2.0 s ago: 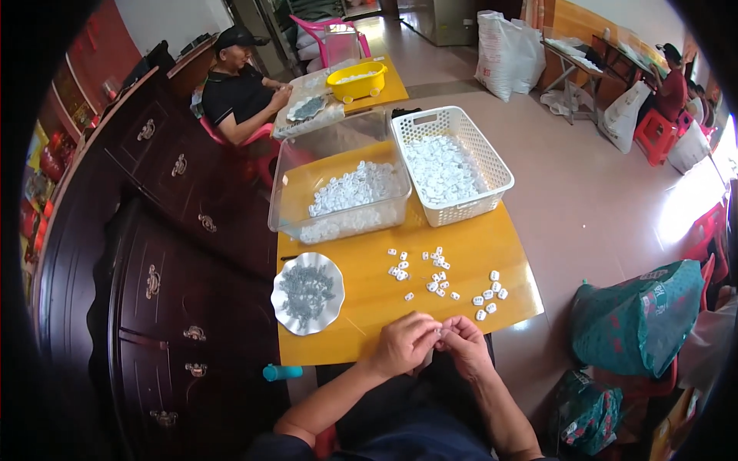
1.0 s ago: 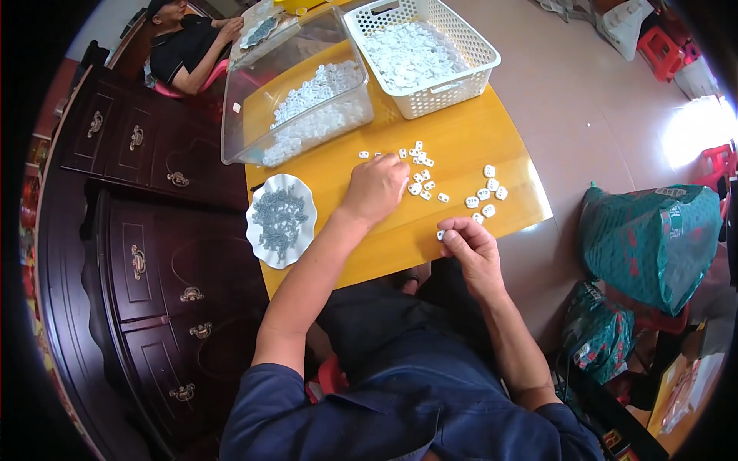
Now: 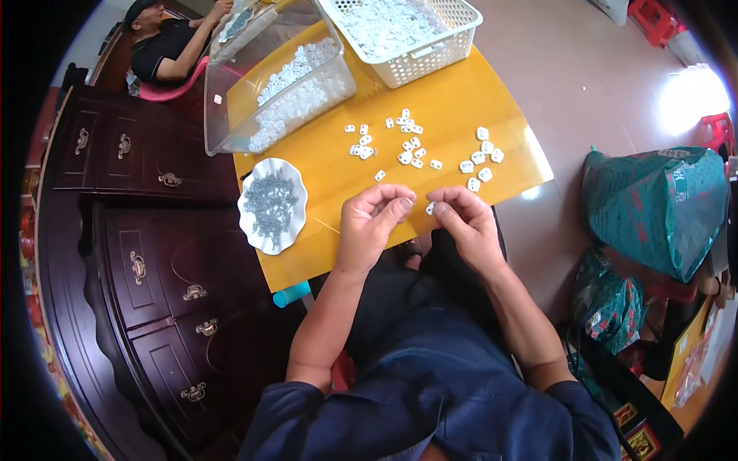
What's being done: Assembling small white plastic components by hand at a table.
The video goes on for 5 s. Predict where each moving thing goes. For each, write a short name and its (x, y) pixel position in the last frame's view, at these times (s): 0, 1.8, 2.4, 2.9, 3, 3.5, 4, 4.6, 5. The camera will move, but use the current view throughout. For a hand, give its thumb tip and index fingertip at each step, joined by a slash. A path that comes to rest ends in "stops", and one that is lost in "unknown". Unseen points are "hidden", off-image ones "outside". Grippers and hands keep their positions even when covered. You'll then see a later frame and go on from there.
small white plastic insert: (430, 209) (433, 210) (431, 208) (436, 204) (436, 205) (434, 207) (440, 222) (428, 214) (427, 214)
white two-hole plastic shell: (366, 139) (366, 139) (366, 139) hidden hidden hidden (437, 219) (409, 205) (409, 207)
left hand: (409, 201)/(412, 195) (427, 203)/(429, 205) (407, 191)/(408, 182) (367, 141)/(361, 140) (368, 141)/(362, 141) (358, 137)/(353, 138) (430, 214)/(434, 209) (409, 211)/(414, 196) (407, 215)/(415, 195)
right hand: (438, 208)/(430, 201) (437, 209)/(446, 201) (439, 206)/(445, 195) (444, 202)/(446, 195) (444, 202)/(446, 195) (442, 205)/(443, 196) (446, 217)/(440, 207) stops

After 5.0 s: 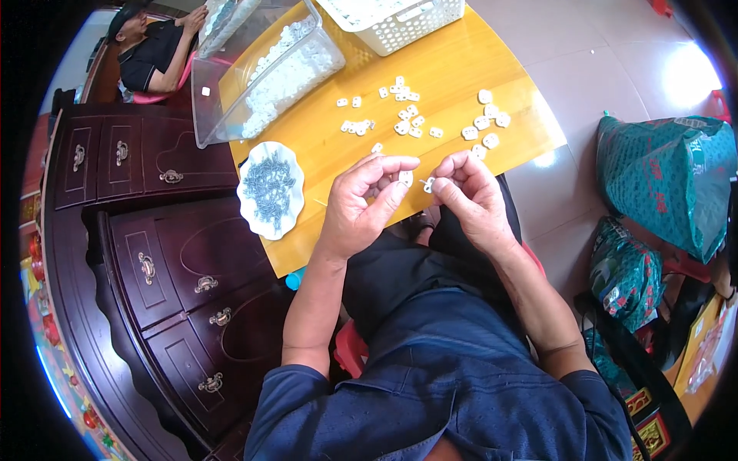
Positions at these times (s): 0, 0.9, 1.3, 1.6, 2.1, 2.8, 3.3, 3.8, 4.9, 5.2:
white two-hole plastic shell: (406, 177) (397, 179) (392, 177) (390, 179) (395, 169) (405, 170) (412, 178) (419, 183) (427, 181) (427, 183)
left hand: (405, 186)/(412, 164) (402, 181)/(400, 179) (396, 179)/(397, 168) (392, 183)/(393, 167) (397, 177)/(397, 158) (404, 179)/(405, 159) (410, 187)/(412, 167) (415, 191)/(420, 173) (433, 192)/(430, 165) (432, 190)/(431, 168)

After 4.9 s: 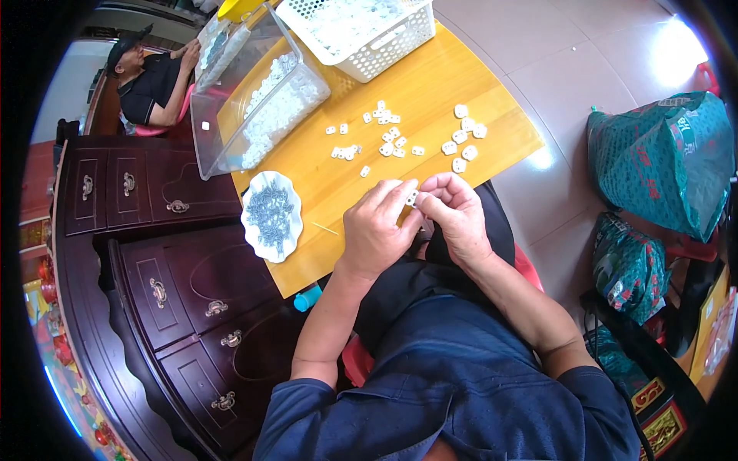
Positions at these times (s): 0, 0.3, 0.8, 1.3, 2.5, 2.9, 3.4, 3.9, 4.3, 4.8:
small white plastic insert: (413, 199) (414, 202) (412, 205) (416, 205) (474, 149) hidden hidden hidden hidden hidden
white two-hole plastic shell: (411, 198) (411, 201) (410, 204) (415, 205) (474, 149) hidden hidden hidden hidden hidden
left hand: (420, 208)/(414, 184) (418, 206)/(414, 186) (417, 209)/(415, 189) (424, 206)/(419, 187) (364, 149)/(360, 148) (377, 150)/(372, 154) (364, 152)/(358, 155) (376, 189)/(372, 188) (377, 196)/(372, 195) (374, 197)/(372, 198)
right hand: (421, 196)/(425, 187) (424, 191)/(425, 185) (421, 193)/(422, 190) (424, 195)/(428, 192) (480, 149)/(486, 146) (479, 152)/(486, 148) (423, 158)/(423, 155) (389, 178)/(394, 193) (389, 190)/(392, 202) (389, 194)/(394, 196)

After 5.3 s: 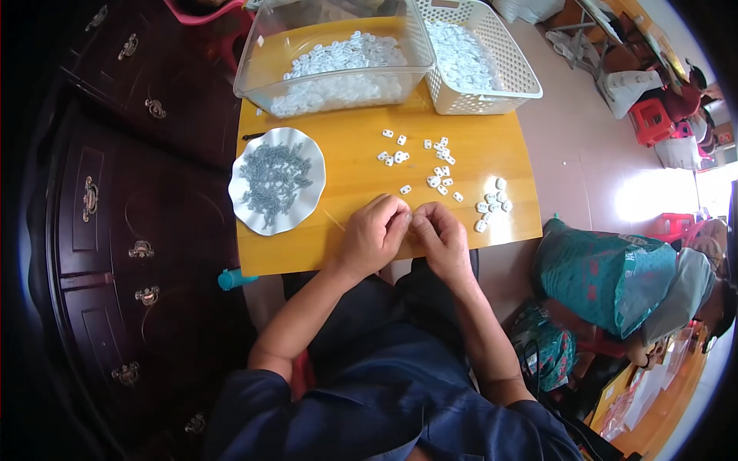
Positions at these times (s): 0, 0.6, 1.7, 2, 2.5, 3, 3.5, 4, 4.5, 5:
small white plastic insert: (405, 189) (405, 189) (405, 189) (412, 197) (425, 211) (438, 225) (435, 228) (431, 230) (429, 230) (450, 220)
left hand: (406, 214)/(402, 215) (394, 219)/(390, 218) (399, 314)/(392, 311) (401, 298)/(398, 299) (466, 298)/(465, 300) (406, 229)/(404, 234) (421, 223)/(418, 227) (423, 226)/(421, 230) (423, 226)/(421, 228) (427, 192)/(424, 180)
right hand: (417, 219)/(415, 223) (429, 194)/(427, 199) (407, 191)/(408, 185) (404, 195)/(409, 192) (428, 208)/(430, 206) (436, 228)/(431, 219) (437, 230)/(432, 221) (435, 231)/(437, 218) (431, 231)/(437, 223) (452, 223)/(458, 214)

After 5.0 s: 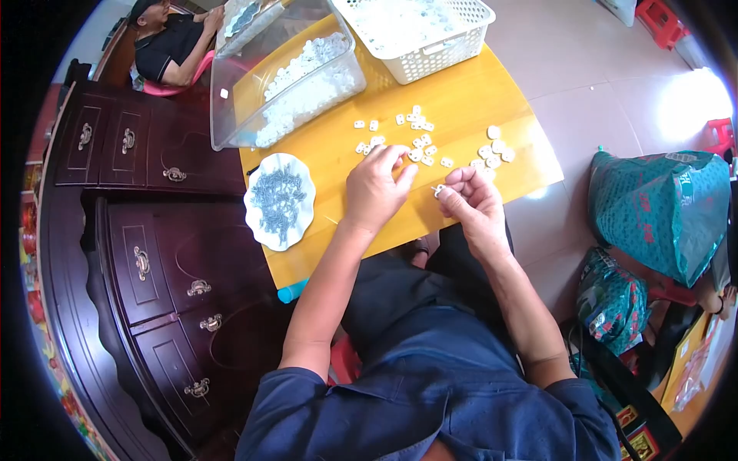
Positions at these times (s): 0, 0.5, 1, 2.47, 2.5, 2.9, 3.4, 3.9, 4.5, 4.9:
white two-hole plastic shell: (415, 154) (411, 158) (407, 161) (410, 182) (412, 184) (416, 185) (422, 183) (427, 189) (429, 196) (434, 193)
left hand: (414, 167)/(407, 156) (409, 153)/(409, 153) (402, 159)/(409, 154) (415, 186)/(415, 177) (416, 188)/(415, 177) (419, 193)/(418, 176) (424, 193)/(422, 174) (426, 197)/(428, 179) (431, 207)/(436, 186) (439, 202)/(439, 179)

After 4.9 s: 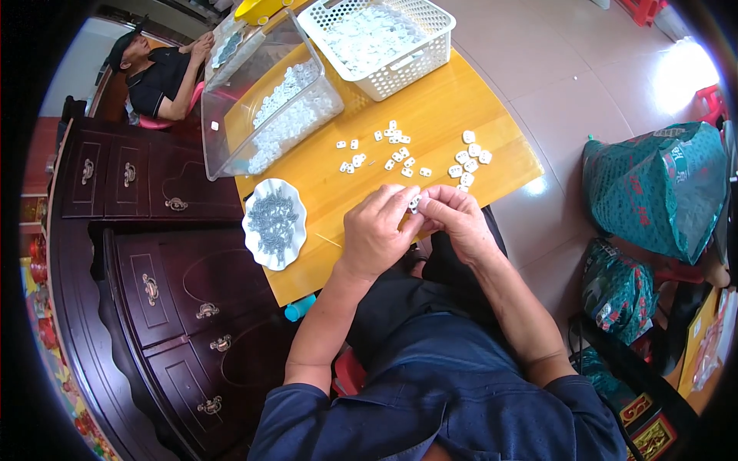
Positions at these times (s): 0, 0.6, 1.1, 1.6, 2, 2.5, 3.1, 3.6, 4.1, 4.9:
small white plastic insert: (415, 204) (416, 206) (432, 196) (490, 176) (486, 173) hidden hidden hidden hidden hidden
white two-hole plastic shell: (413, 203) (415, 206) (432, 196) (490, 176) (486, 173) hidden hidden hidden hidden hidden
white two-hole plastic shell: (357, 160) (357, 160) (357, 160) hidden hidden hidden (390, 208) (386, 177) stops
left hand: (420, 211)/(416, 189) (420, 210)/(417, 193) (423, 212)/(417, 191) (362, 176)/(359, 164) (367, 164)/(363, 160) (364, 170)/(356, 165) (394, 211)/(384, 202) (386, 190)/(380, 180) (375, 163)/(370, 163) (408, 201)/(410, 196)
right hand: (424, 197)/(417, 201) (426, 196)/(416, 207) (441, 186)/(432, 198) (493, 169)/(502, 177) (489, 165)/(500, 170) (462, 167)/(466, 167) (408, 195)/(408, 200) (435, 199)/(432, 201) (445, 199)/(437, 192) (444, 200)/(439, 192)

